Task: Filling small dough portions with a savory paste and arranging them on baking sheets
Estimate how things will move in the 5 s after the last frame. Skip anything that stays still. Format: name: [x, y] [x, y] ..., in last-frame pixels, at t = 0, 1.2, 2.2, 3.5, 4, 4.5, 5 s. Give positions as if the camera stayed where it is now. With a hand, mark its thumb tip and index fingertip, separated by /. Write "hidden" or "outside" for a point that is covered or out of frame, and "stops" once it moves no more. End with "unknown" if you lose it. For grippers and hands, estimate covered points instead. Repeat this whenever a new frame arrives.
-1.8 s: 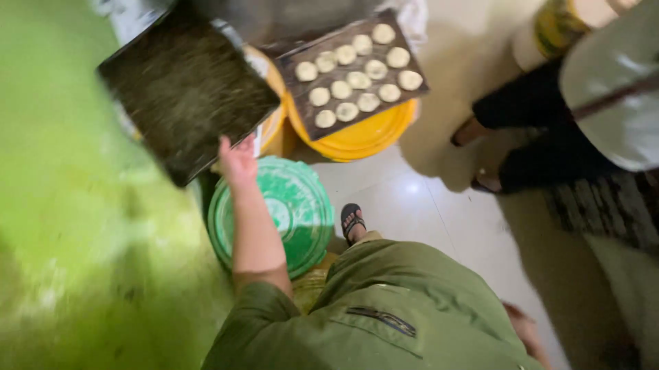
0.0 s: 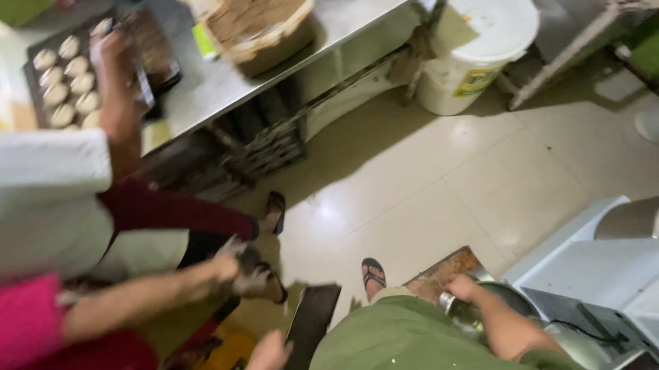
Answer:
dark worn baking sheet: [311, 324] outside outside outside stops
left hand: [295, 342]/[283, 344] outside outside outside outside outside outside/[312, 0]
right hand: [443, 288]/[440, 284] [485, 157]/[492, 162] outside outside outside outside outside

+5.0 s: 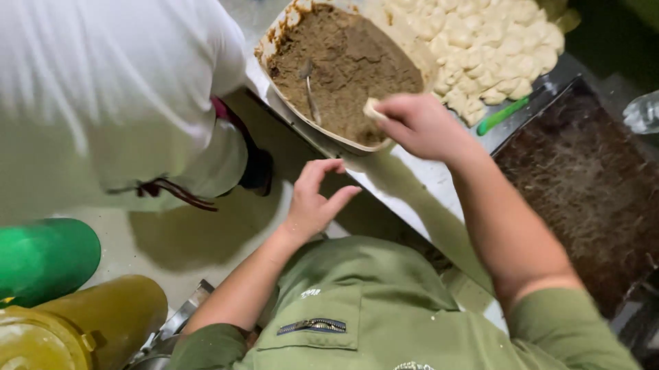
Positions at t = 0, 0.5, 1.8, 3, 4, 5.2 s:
small pale dough portion: [373, 109] [359, 137] [440, 200] [424, 208] [429, 205] hidden
left hand: [356, 189]/[341, 163] [327, 163]/[323, 149] [441, 206]/[443, 186] [419, 208]/[427, 188] [428, 202]/[429, 190] [381, 192]/[380, 182]
right hand: [375, 122]/[368, 118] [347, 128]/[358, 132] [459, 207]/[455, 184] [429, 218]/[450, 204] [435, 208]/[444, 205] [471, 45]/[472, 40]

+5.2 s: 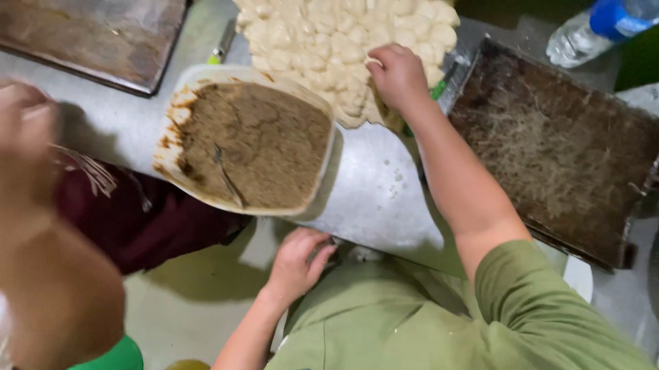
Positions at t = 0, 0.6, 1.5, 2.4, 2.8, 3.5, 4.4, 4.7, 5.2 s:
small pale dough portion: hidden [388, 147] [339, 244] [321, 198] [385, 201] [396, 222] [397, 225] [397, 224] [395, 219]
left hand: [332, 247]/[328, 237] [352, 219]/[332, 179] [350, 288]/[318, 241] [274, 260]/[263, 202] [385, 223]/[369, 198] [395, 222]/[390, 219] [394, 234]/[400, 216] [390, 227]/[388, 223] [394, 242]/[396, 223]
right hand: [370, 63]/[369, 55] [382, 157]/[394, 137] [344, 236]/[339, 233] [314, 214]/[290, 202] [392, 208]/[390, 192] [408, 249]/[403, 211] [397, 230]/[402, 217] [394, 227]/[397, 219] [396, 238]/[396, 224]

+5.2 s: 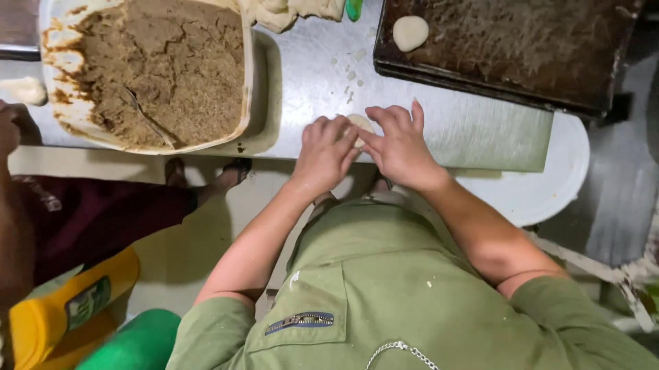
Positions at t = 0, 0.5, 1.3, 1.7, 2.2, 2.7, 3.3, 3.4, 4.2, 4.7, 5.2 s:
small pale dough portion: [359, 128] [340, 147] outside stops
small pale dough portion: hidden hidden hidden hidden outside [327, 112] [215, 120] [180, 75] [154, 140] [304, 115] [338, 131]
left hand: [359, 150]/[358, 131] [338, 167]/[331, 154] outside outside outside [303, 115]/[312, 108] [207, 223]/[156, 187] [182, 215]/[159, 189] [110, 176]/[76, 148] [266, 131]/[267, 116] [338, 146]/[327, 113]
right hand: [361, 146]/[358, 131] [346, 152]/[352, 142] [424, 91]/[423, 90] [494, 130]/[492, 126] [543, 51]/[534, 47] [339, 133]/[342, 128] [195, 126]/[194, 111] [151, 92]/[160, 91] [102, 135]/[113, 143] [294, 111]/[289, 96] [349, 137]/[333, 117]

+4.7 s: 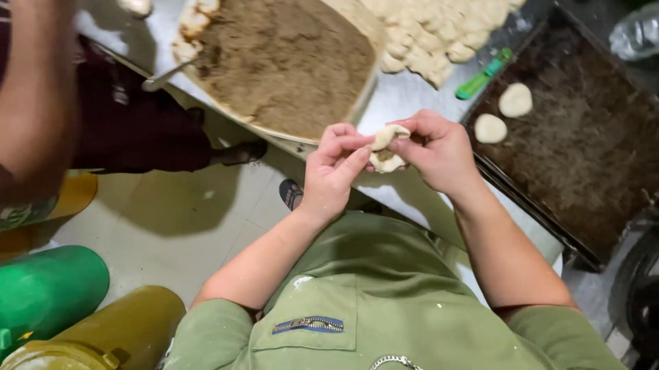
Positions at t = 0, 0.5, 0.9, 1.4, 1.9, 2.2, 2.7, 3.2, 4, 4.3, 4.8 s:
small pale dough portion: [387, 148] [393, 172] [389, 175] [389, 168] [379, 173] [564, 91] [552, 43] stops
small pale dough portion: hidden hidden hidden hidden hidden hidden hidden hidden outside [569, 124] [432, 177]
left hand: [365, 150]/[370, 137] [393, 185]/[399, 153] [387, 178]/[386, 172] [385, 167]/[383, 163] [359, 181]/[369, 166] [352, 182]/[356, 165] [337, 203]/[332, 185] [306, 191]/[302, 176] [330, 192]/[329, 173] [471, 180]/[471, 126] [431, 161]/[421, 147]
right hand: [390, 142]/[391, 128] [407, 182]/[403, 160] [394, 179]/[395, 174] [384, 170]/[389, 170] [383, 173]/[391, 168] [583, 99]/[597, 97] [427, 77]/[427, 74] [436, 34]/[431, 34] outside [573, 122]/[594, 90] [441, 190]/[440, 192]

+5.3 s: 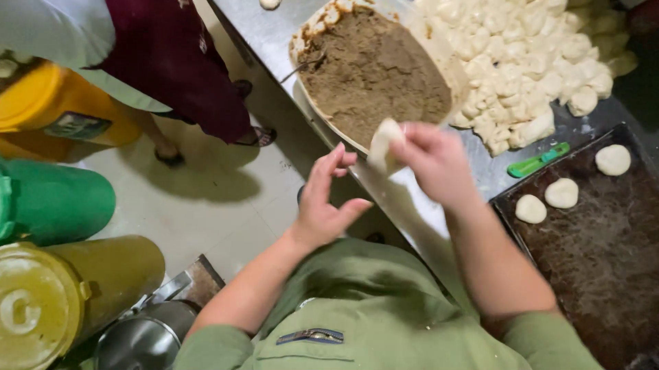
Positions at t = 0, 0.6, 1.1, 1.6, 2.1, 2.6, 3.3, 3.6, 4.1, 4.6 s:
small pale dough portion: [561, 193] [561, 193] [561, 193] [561, 193] [561, 193] [561, 193] [561, 193] [561, 193] [576, 198] hidden
small pale dough portion: [385, 145] [337, 121] [383, 161] [427, 230] [430, 232] [432, 235] [502, 233] outside outside [640, 190]
left hand: [369, 203]/[341, 148] [282, 145]/[282, 128] [359, 145]/[375, 127] [419, 222]/[422, 213] [422, 238]/[426, 237] [428, 235]/[433, 228] [424, 226]/[432, 215] [466, 228]/[469, 215] [565, 196]/[574, 194] [580, 209]/[602, 194]
right hand: [391, 141]/[388, 140] [314, 98]/[323, 112] [385, 170]/[382, 141] [426, 252]/[444, 215] [433, 240]/[435, 243] [427, 238]/[432, 244] [509, 239]/[524, 243] [639, 203]/outside [603, 263]/[607, 258] [644, 187]/[646, 179]

